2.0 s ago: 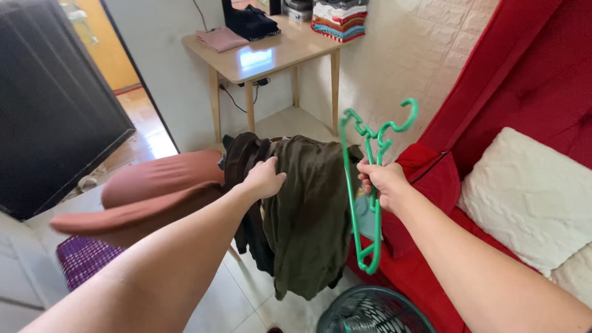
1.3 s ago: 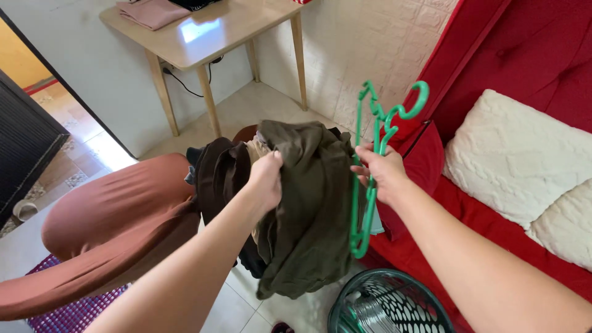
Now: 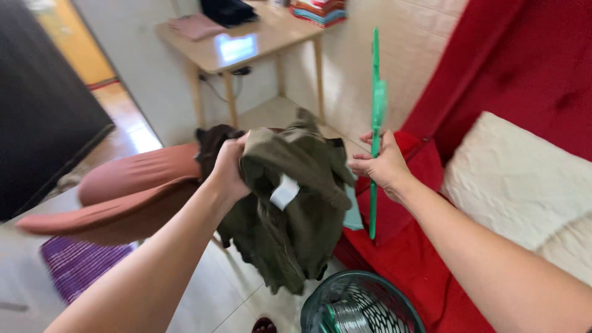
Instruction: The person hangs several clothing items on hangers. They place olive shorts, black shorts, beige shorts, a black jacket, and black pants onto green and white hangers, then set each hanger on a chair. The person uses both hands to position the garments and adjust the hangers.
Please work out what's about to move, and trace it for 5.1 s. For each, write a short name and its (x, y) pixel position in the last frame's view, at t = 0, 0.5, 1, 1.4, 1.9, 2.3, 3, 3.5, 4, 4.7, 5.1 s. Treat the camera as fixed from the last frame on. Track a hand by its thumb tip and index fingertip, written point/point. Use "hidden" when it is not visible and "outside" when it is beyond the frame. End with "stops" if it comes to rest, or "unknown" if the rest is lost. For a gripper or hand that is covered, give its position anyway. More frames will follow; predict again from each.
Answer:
green plastic hanger: (376, 139) (344, 118) (300, 144) (369, 120) (365, 116) (308, 120) (230, 156) (190, 118) (212, 90) (138, 194) (176, 154)
olive green shorts: (291, 203) (271, 197) (290, 255) (289, 234) (276, 237) (229, 229) (142, 239) (128, 280) (174, 285) (199, 281) (177, 283)
left hand: (251, 143)/(261, 139) (215, 129)/(228, 130) (288, 117)/(284, 144) (261, 136)/(273, 123) (226, 150)/(253, 148) (186, 133)/(196, 84) (180, 145)/(191, 134) (142, 125)/(136, 114) (95, 105)/(92, 62) (75, 197)/(78, 196) (120, 156)/(117, 144)
right hand: (348, 162)/(370, 137) (305, 129)/(311, 108) (267, 185)/(280, 147) (344, 129)/(346, 113) (341, 114)/(346, 102) (323, 109)/(318, 110) (231, 141)/(238, 160) (244, 207)/(237, 217) (292, 162)/(310, 169) (348, 200)/(329, 184) (294, 164)/(287, 166)

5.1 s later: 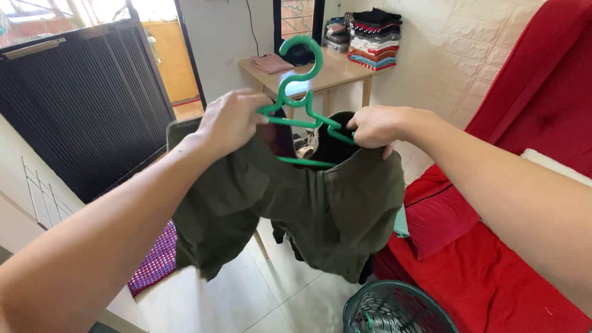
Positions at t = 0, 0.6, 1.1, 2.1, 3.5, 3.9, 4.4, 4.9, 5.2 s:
green plastic hanger: (296, 124) (313, 87) (316, 64) (291, 88) (325, 111) (329, 102) (330, 117) (326, 126) (326, 106)
olive green shorts: (291, 199) (320, 188) (324, 171) (292, 184) (313, 201) (326, 185) (327, 187) (327, 174) (326, 164)
left hand: (267, 119)/(266, 112) (227, 80)/(237, 43) (263, 85)/(246, 37) (222, 91)/(234, 85) (274, 108)/(271, 95) (283, 106)/(285, 95) (303, 127)/(297, 121) (311, 132)/(314, 118) (332, 136)/(336, 131)
right hand: (370, 138)/(359, 146) (370, 100)/(371, 96) (374, 79)/(376, 76) (367, 95)/(366, 78) (390, 154)/(393, 140) (387, 131)/(391, 121) (368, 138)/(373, 122) (331, 178)/(330, 182) (336, 134)/(329, 135)

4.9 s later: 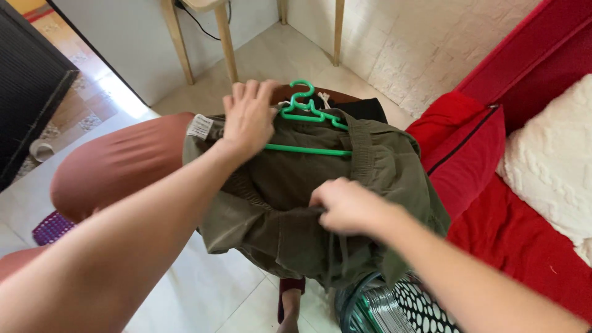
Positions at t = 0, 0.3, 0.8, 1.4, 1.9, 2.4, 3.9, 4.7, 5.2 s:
olive green shorts: (314, 203) (313, 210) (313, 208) (319, 206) (327, 209) (329, 208) (326, 204) stops
left hand: (274, 113)/(276, 85) (320, 157)/(323, 132) (311, 122)/(312, 142) (266, 99)/(295, 109) (349, 145)/(349, 150) (297, 61)/(309, 79) (323, 53)/(322, 53) (316, 39)/(314, 48) (310, 43)/(310, 41)
right hand: (323, 220)/(321, 216) (325, 141)/(312, 140) (329, 58)/(316, 39) (333, 125)/(335, 130) (339, 59)/(335, 85) (354, 51)/(345, 26) (336, 47)/(358, 19) (332, 13)/(337, 32) (335, 14)/(333, 0)

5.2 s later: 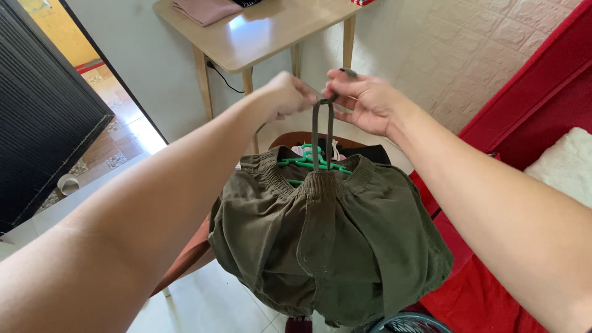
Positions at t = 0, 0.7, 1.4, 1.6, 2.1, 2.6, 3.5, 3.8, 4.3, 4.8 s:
green plastic hanger: (311, 164) (311, 164) (311, 164) (311, 164) (311, 164) (311, 164) (315, 149) (327, 155) (390, 309) hidden
olive green shorts: (328, 240) (327, 241) (325, 242) (324, 241) (327, 238) (329, 241) (332, 238) (326, 236) (333, 311) outside
left hand: (313, 101)/(313, 99) (328, 98)/(328, 84) (315, 96)/(318, 93) (324, 90)/(323, 95) (301, 78)/(308, 102) (313, 131)/(305, 128) (316, 96)/(310, 100) (336, 72)/(325, 83) (297, 206)/(273, 198) outside
right hand: (332, 81)/(331, 70) (330, 87)/(331, 90) (325, 92)/(322, 82) (352, 68)/(340, 87) (344, 79)/(333, 84) (343, 107)/(350, 101) (345, 161)/(348, 155) (357, 163)/(360, 154) (396, 191)/(403, 180) (419, 282)/(438, 259)

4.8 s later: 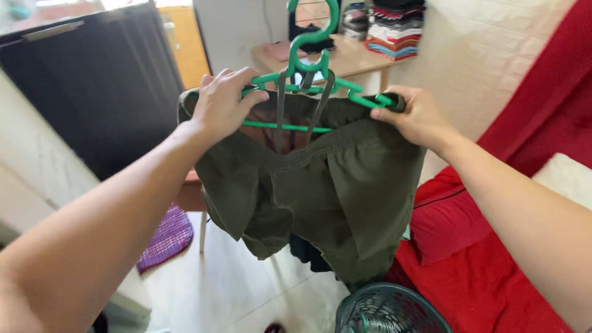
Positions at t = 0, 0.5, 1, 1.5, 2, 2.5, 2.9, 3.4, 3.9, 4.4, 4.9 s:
green plastic hanger: (305, 92) (306, 117) (275, 90) (267, 90) (265, 114) (229, 66) (187, 68) (185, 46) (225, 100) (239, 155) (232, 153)
olive green shorts: (310, 185) (303, 197) (292, 183) (280, 186) (297, 200) (257, 172) (216, 167) (205, 130) (232, 166) (243, 201) (209, 197)
left hand: (270, 96)/(260, 82) (188, 93)/(194, 90) (221, 112)/(219, 97) (210, 102)/(205, 79) (227, 89)/(209, 118) (171, 87)/(157, 63) (125, 77)/(119, 40) (160, 53)/(141, 43) (213, 115)/(198, 100) (237, 177)/(235, 181) (294, 154)/(297, 153)
right hand: (370, 116)/(378, 108) (364, 127)/(361, 111) (350, 103)/(348, 83) (335, 104)/(326, 92) (329, 113)/(325, 108) (356, 32)/(317, 45) (289, 108)/(296, 99) (258, 67)/(262, 58) (274, 122)/(276, 115) (265, 161)/(262, 155) (321, 169)/(312, 161)

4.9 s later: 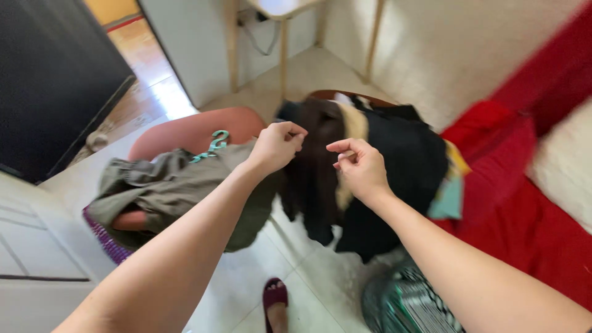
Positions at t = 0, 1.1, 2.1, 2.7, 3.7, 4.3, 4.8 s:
black shorts with white drawstring: (398, 171) (398, 171) (422, 227) (478, 275) (495, 293) (405, 278) (389, 247)
left hand: (301, 139)/(304, 136) (444, 239)/(440, 222) (414, 154)/(399, 175) outside/(591, 200) (370, 315)/(378, 281) (390, 245)/(416, 202) (249, 183)/(237, 143)
right hand: (345, 159)/(331, 150) (464, 312)/(453, 298) (451, 276)/(428, 237) (585, 287)/outside outside outside outside

